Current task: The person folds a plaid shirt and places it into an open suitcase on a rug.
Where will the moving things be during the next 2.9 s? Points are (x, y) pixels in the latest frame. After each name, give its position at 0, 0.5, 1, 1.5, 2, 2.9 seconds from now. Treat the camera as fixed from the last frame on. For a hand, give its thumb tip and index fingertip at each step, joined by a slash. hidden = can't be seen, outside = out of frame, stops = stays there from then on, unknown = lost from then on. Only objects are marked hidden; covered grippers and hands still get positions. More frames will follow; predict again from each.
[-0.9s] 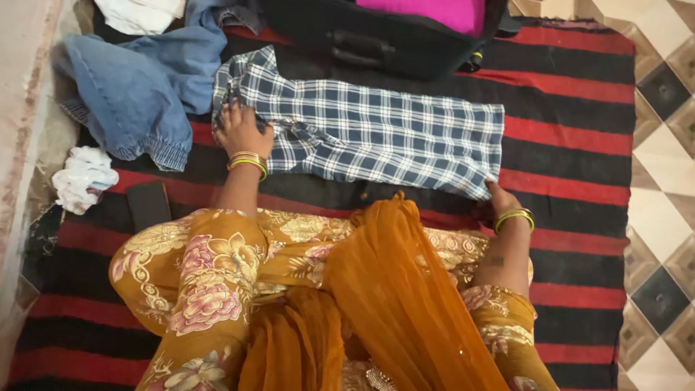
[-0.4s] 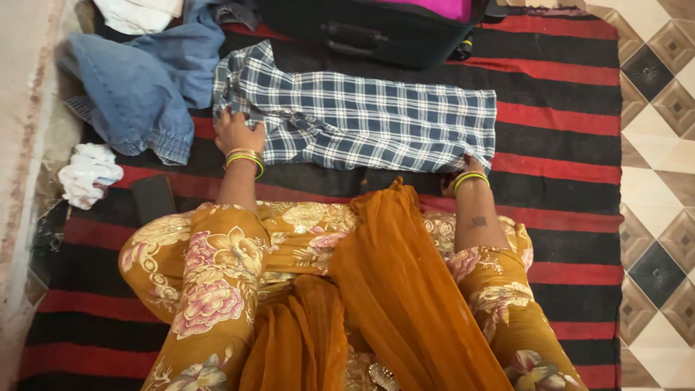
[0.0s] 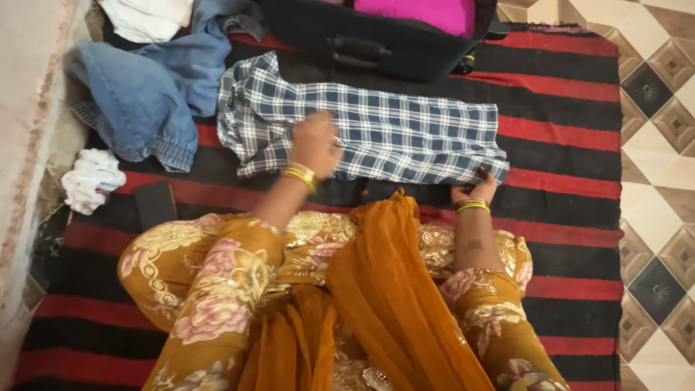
left hand: (335, 147)/(333, 135) (464, 160)/(469, 141) (465, 173)/(478, 152) (470, 150)/(464, 130) (482, 157)/(479, 137) (488, 135)/(497, 102)
right hand: (489, 164)/(482, 161) (514, 185)/(487, 185) (490, 152)/(468, 157) (513, 134)/(500, 134) (507, 135)/(503, 132) (491, 123)/(504, 112)

